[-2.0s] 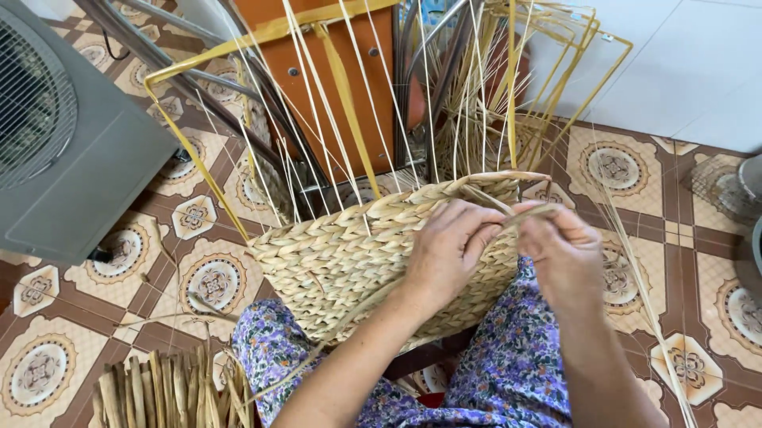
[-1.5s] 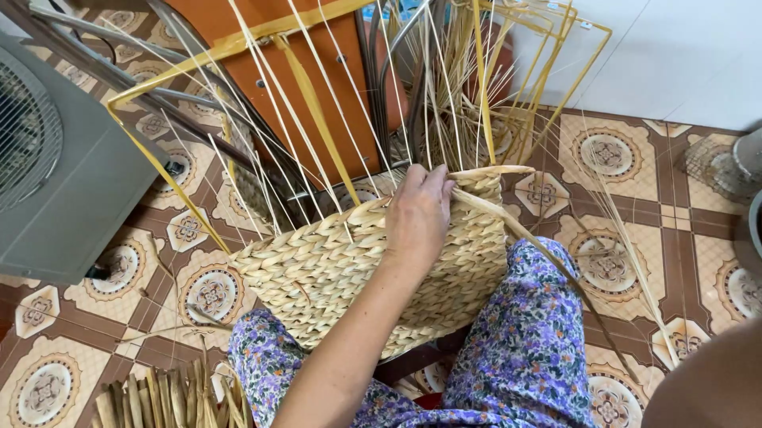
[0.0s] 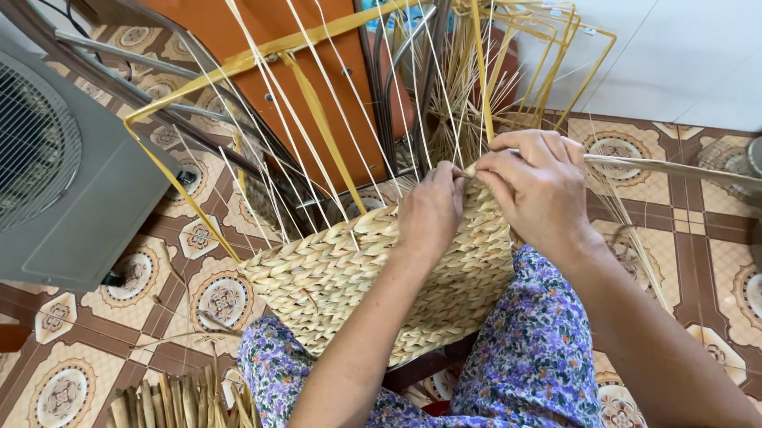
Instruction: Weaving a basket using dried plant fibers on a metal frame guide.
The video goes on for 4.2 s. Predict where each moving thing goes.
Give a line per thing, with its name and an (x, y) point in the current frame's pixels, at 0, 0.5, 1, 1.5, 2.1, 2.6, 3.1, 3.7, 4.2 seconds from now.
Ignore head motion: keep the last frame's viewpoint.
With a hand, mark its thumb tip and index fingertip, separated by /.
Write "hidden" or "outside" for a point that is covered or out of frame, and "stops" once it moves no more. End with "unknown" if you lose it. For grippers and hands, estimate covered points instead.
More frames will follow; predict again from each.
dried fiber strand: (514, 235) (508, 211) (538, 246) (558, 259) (680, 281) (527, 208) (571, 259) (560, 269) (614, 50)
dried fiber strand: (655, 166) (528, 86) (518, 117) (587, 154) (638, 165) (591, 116) (556, 113) (541, 159) (557, 225)
left hand: (466, 184)/(457, 188) (454, 177)/(457, 181) (470, 171)/(479, 166) (469, 182)/(463, 171) (485, 174)/(474, 179) (482, 162)/(477, 166) (497, 158)/(502, 158) (492, 163)/(483, 157) (505, 183)/(489, 181)
right hand: (481, 178)/(483, 167) (493, 145)/(488, 145) (511, 174)/(510, 151) (503, 201)/(524, 175) (508, 169)/(505, 161) (533, 131)/(528, 132) (520, 174)/(525, 158) (518, 216)/(516, 208) (509, 133)/(517, 117)

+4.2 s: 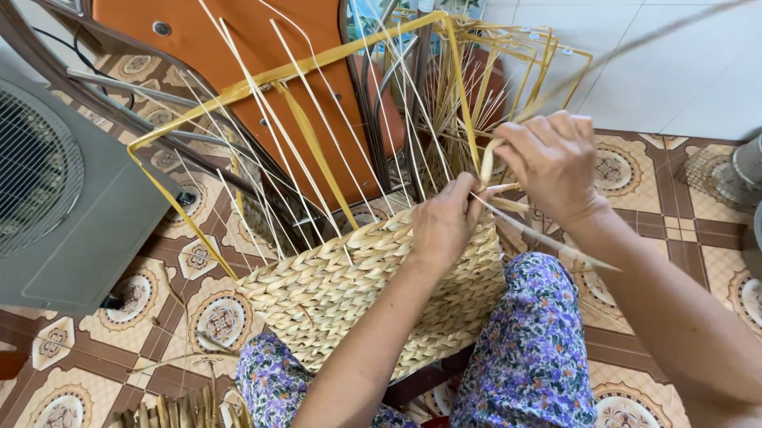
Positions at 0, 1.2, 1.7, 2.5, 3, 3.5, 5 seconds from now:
dried fiber strand: (583, 74) (563, 146) (602, 187) (473, 75) (478, 83) (611, 224) (472, 286)
dried fiber strand: (542, 238) (511, 194) (522, 202) (632, 117) (528, 135) (451, 149) (403, 108)
left hand: (491, 198)/(475, 197) (465, 167)/(458, 163) (497, 176)/(492, 171) (474, 179)/(469, 174) (466, 167)/(453, 148) (483, 174)/(459, 164) (463, 195)/(459, 195)
right hand: (492, 151)/(498, 136) (624, 104)/(597, 125) (561, 179)/(551, 150) (490, 175)/(491, 157) (485, 183)/(475, 175) (480, 185)/(485, 160) (471, 189)/(467, 180)

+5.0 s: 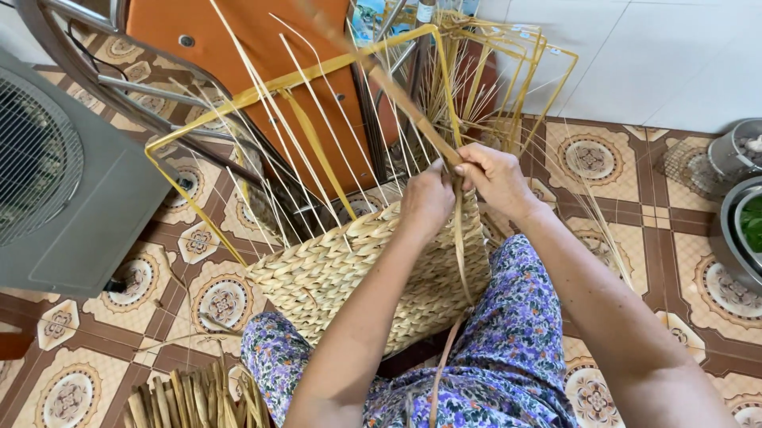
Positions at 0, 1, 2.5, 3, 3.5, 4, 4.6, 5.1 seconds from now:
dried fiber strand: (461, 262) (475, 256) (483, 258) (425, 330) (376, 273) (411, 235) (273, 141) (275, 171)
dried fiber strand: (393, 89) (405, 263) (369, 223) (352, 238) (296, 282) (311, 290) (413, 184) (431, 185)
left hand: (451, 175)/(448, 175) (429, 225)/(430, 226) (372, 230)/(368, 234) (456, 210)/(431, 200) (402, 186)/(409, 201) (437, 175)/(432, 157) (417, 197)/(389, 153) (418, 202)/(411, 190)
right hand: (459, 168)/(456, 160) (450, 176)/(443, 169) (454, 167)/(455, 163) (453, 167)/(450, 158) (441, 187)/(434, 173) (448, 174)/(448, 172) (442, 178)/(433, 171) (444, 175)/(443, 172)

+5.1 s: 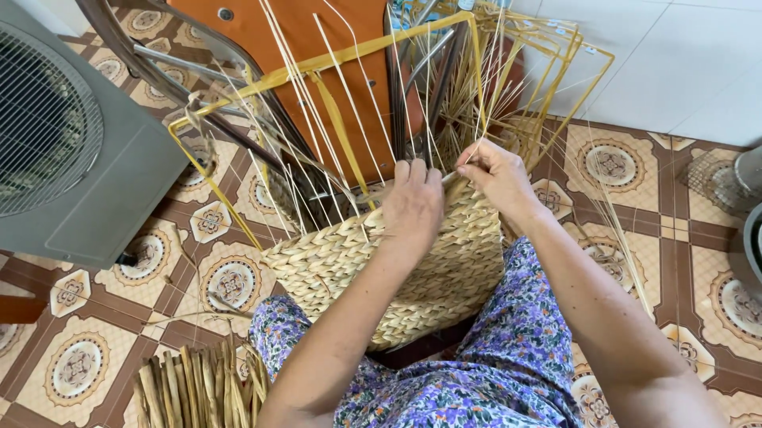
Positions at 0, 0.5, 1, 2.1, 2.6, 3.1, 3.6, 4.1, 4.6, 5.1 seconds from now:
dried fiber strand: (292, 155) (297, 185) (285, 189) (320, 249) (364, 239) (347, 262) (400, 178) (341, 155) (378, 287) (322, 318)
dried fiber strand: (448, 180) (386, 215) (248, 228) (426, 191) (365, 215) (376, 217) (409, 183) (444, 148) (343, 287) (384, 244)
left hand: (433, 195)/(427, 183) (454, 229)/(447, 184) (411, 193)/(397, 186) (409, 208)/(399, 190) (314, 242)/(308, 237) (452, 200)/(431, 190) (420, 196)/(403, 193) (432, 165)/(431, 174) (438, 230)/(444, 205) (423, 229)/(392, 186)
right hand: (461, 170)/(460, 167) (458, 169)/(456, 158) (446, 185)/(443, 172) (450, 174)/(449, 170) (445, 170)/(446, 165) (468, 160)/(459, 156) (435, 187)/(431, 178) (448, 173)/(445, 170) (435, 185)/(430, 182) (435, 184)/(430, 183)

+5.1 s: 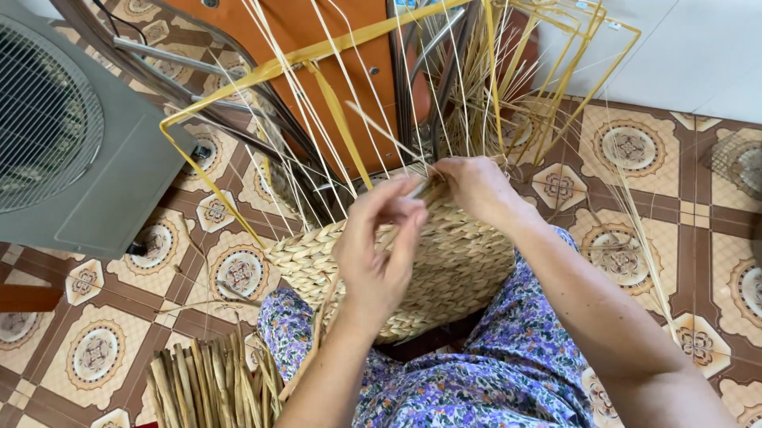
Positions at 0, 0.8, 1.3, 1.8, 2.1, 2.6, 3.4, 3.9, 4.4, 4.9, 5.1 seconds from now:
dried fiber strand: (324, 315) (334, 260) (300, 131) (330, 222) (297, 275) (331, 271) (406, 180) (321, 261) (263, 263) (353, 150) (314, 191)
dried fiber strand: (387, 238) (437, 179) (283, 270) (375, 221) (414, 200) (314, 284) (424, 263) (371, 347) (274, 329) (442, 135) (382, 189)
left hand: (428, 225)/(394, 181) (418, 192)/(412, 179) (417, 203)/(407, 190) (432, 183)/(437, 170) (404, 206)/(400, 188) (372, 210)/(382, 219) (410, 192)/(403, 161) (421, 233)/(396, 186) (370, 198)/(360, 190) (408, 190)/(414, 182) (377, 205)/(369, 182)
right hand: (441, 173)/(434, 171) (451, 159)/(441, 153) (429, 175)/(430, 169) (435, 170)/(427, 167) (433, 174)/(430, 169) (423, 188)/(414, 176) (416, 177)/(417, 172) (420, 175)/(420, 170) (402, 191)/(397, 181) (415, 172)/(407, 162) (411, 178)/(404, 177)

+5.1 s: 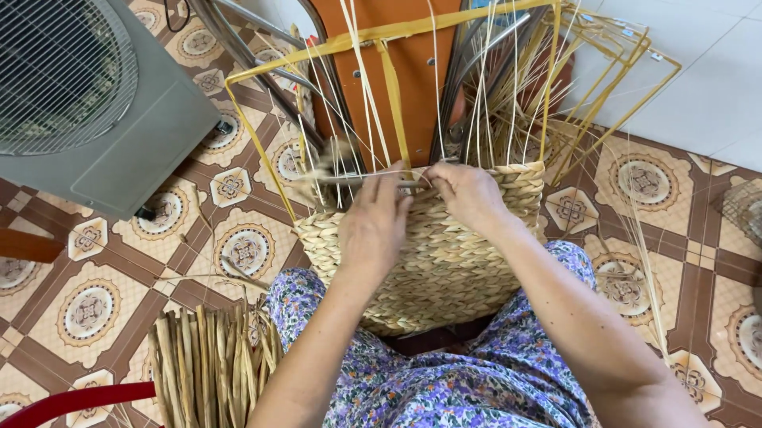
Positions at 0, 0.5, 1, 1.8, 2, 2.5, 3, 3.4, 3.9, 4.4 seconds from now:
woven basket on yellow metal frame: (420, 247) (421, 246) (421, 247) (423, 256) (423, 255) (420, 247) (423, 253) (428, 255) (430, 254) (435, 252)
dried fiber strand: (345, 178) (307, 225) (322, 217) (356, 177) (362, 181) (418, 136) (364, 156) (333, 237) (326, 237) (326, 237)
dried fiber strand: (411, 187) (413, 195) (381, 207) (331, 225) (319, 224) (407, 202) (396, 236) (382, 254) (371, 260) (372, 256)
left hand: (406, 200)/(402, 177) (407, 219)/(395, 200) (402, 218)/(395, 197) (403, 169)/(404, 154) (405, 166)/(412, 152) (393, 198)/(396, 195) (356, 223)/(357, 222) (312, 248)/(311, 250) (242, 317)/(243, 315) (250, 318)/(247, 339)
right hand: (439, 181)/(432, 179) (434, 177)/(436, 177) (427, 197)/(419, 180) (424, 176)/(425, 168) (422, 180)/(419, 175) (421, 185)/(419, 170) (481, 184)/(477, 176) (429, 202)/(421, 190) (433, 195)/(427, 187) (440, 192)/(432, 186)

